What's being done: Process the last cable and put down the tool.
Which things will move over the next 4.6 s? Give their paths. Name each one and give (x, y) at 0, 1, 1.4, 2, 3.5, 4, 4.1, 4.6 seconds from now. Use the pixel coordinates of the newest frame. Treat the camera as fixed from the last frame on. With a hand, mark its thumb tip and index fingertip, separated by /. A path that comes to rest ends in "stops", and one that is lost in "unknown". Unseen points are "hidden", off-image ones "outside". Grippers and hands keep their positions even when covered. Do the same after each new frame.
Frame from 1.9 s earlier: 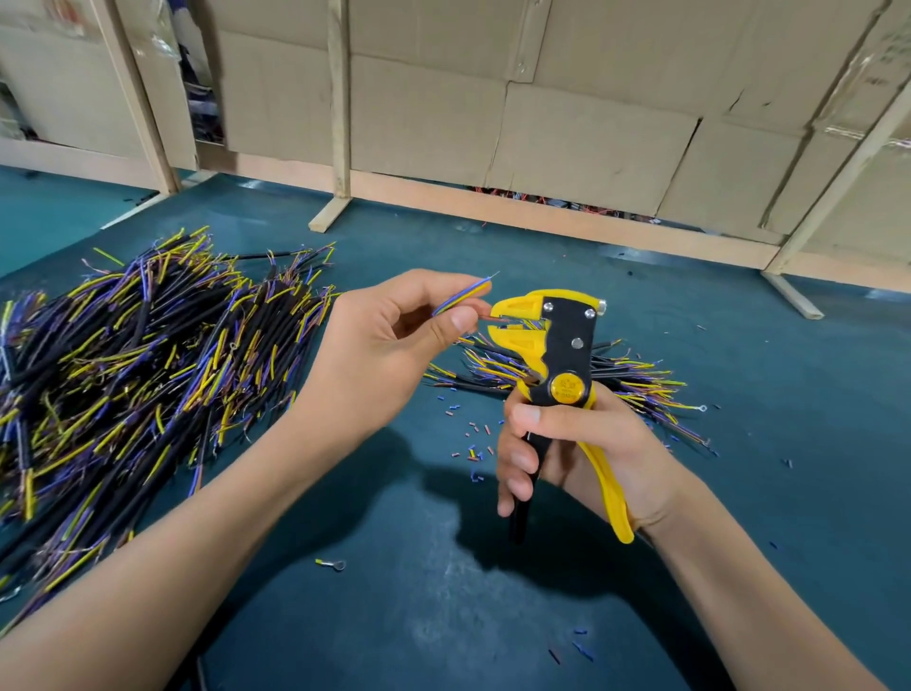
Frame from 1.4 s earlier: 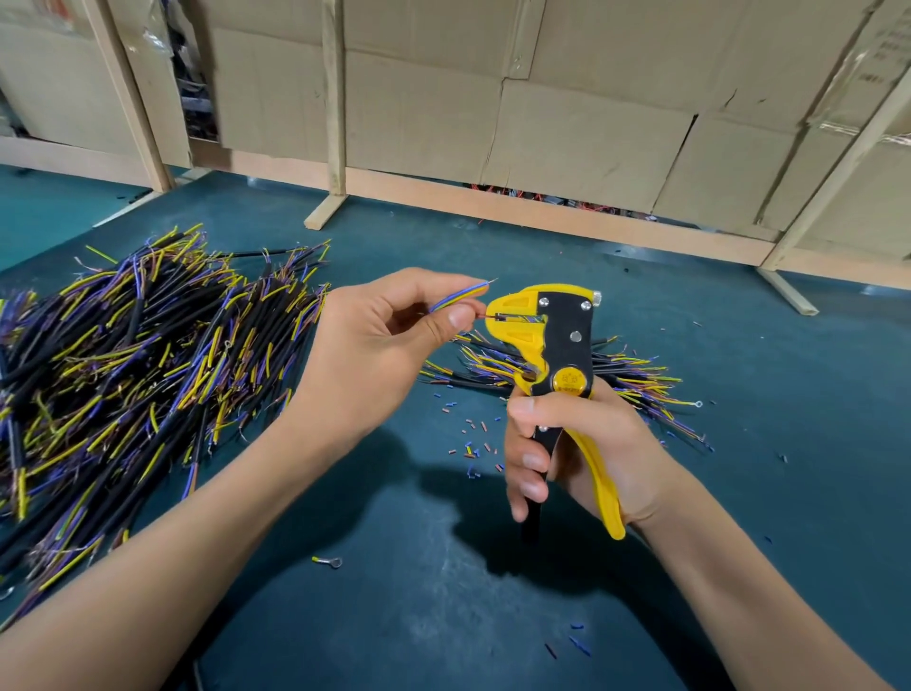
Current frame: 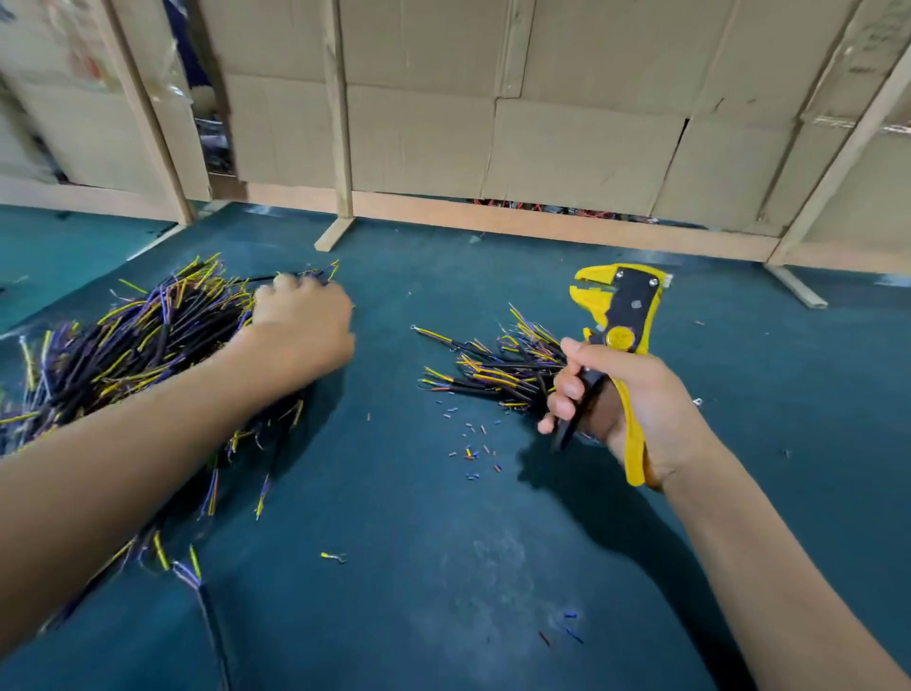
yellow and black wire stripper: (619, 342) (585, 352) (588, 349) (647, 336) (513, 394) stops
black cable with colored wire ends: hidden (471, 329) (462, 357) (492, 381) (360, 268) (353, 291) (354, 285) (354, 299)
left hand: (339, 329)/(320, 304) (447, 345)/(464, 319) (446, 362)/(463, 340) (465, 400)/(473, 396) (410, 311)/(410, 307) (414, 313)/(425, 300) (417, 316)/(430, 305) (426, 324)/(438, 311)
right hand: (550, 353)/(573, 376) (525, 358)/(526, 374) (524, 367)/(511, 357) (570, 342)/(590, 336) (452, 418)/(457, 435) stops

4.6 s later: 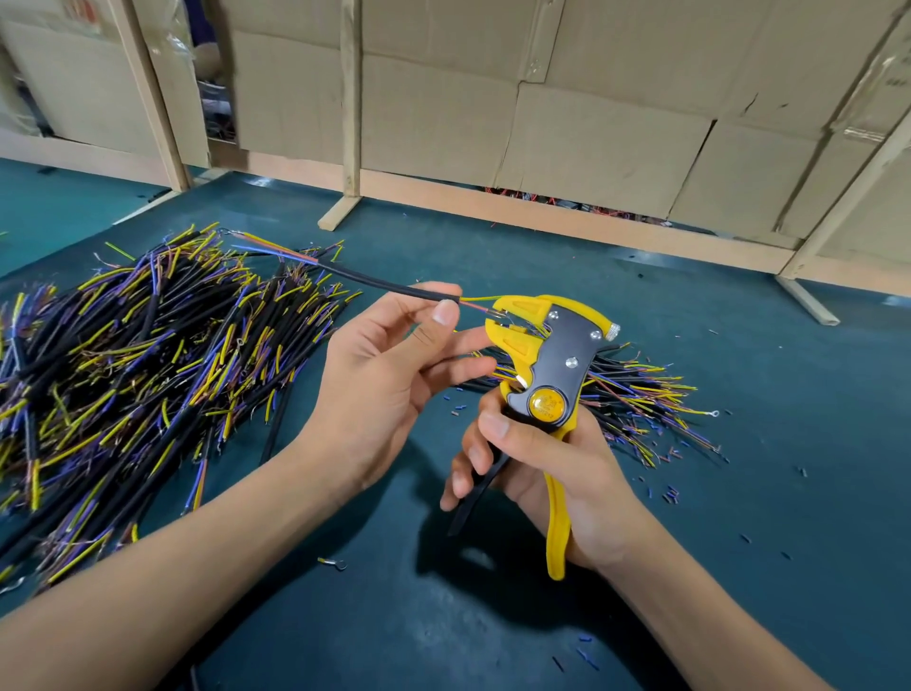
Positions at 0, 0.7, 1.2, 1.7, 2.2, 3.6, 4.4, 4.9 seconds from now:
yellow and black wire stripper: (547, 400) (557, 404) (548, 406) (549, 408) (536, 413) (569, 393) (599, 390) (581, 384)
black cable with colored wire ends: (370, 281) (378, 296) (378, 305) (379, 302) (377, 297) (382, 328) (370, 284) (376, 308)
left hand: (448, 313)/(462, 300) (466, 324)/(474, 308) (461, 333)/(472, 323) (460, 335)/(472, 336) (456, 338)/(467, 339) (486, 337)/(476, 329) (450, 300)/(450, 301) (453, 314)/(457, 319)
right hand: (477, 421)/(479, 436) (485, 405)/(495, 452) (475, 408)/(481, 447) (473, 416)/(491, 458) (466, 422)/(475, 461) (496, 391)/(536, 445) (536, 409)/(561, 448) (506, 383)/(508, 418)

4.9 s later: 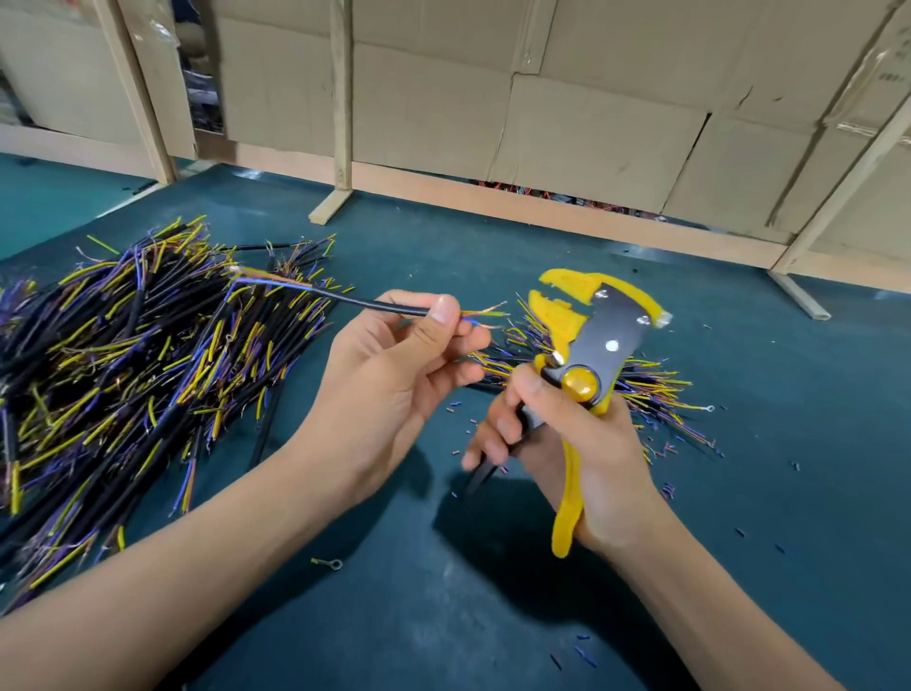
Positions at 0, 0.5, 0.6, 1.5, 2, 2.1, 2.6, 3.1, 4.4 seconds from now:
yellow and black wire stripper: (579, 380) (568, 395) (560, 401) (540, 412) (535, 417) (538, 416) (542, 412) (549, 410) (577, 392)
black cable with colored wire ends: (370, 303) (369, 309) (353, 315) (339, 309) (339, 305) (345, 304) (342, 310) (344, 311) (383, 278)
left hand: (449, 310)/(453, 315) (470, 321)/(467, 334) (465, 311)/(461, 324) (428, 291)/(443, 297) (437, 298)/(446, 303) (443, 298)/(450, 305) (456, 309)/(459, 322) (460, 310)/(461, 327) (461, 318)/(468, 343)
right hand: (503, 380)/(506, 416) (504, 390)/(491, 408) (483, 408)/(472, 430) (472, 425)/(462, 446) (471, 427)/(461, 450) (471, 426)/(461, 450) (474, 425)/(467, 449) (473, 415)/(495, 462) (507, 410)/(556, 461)

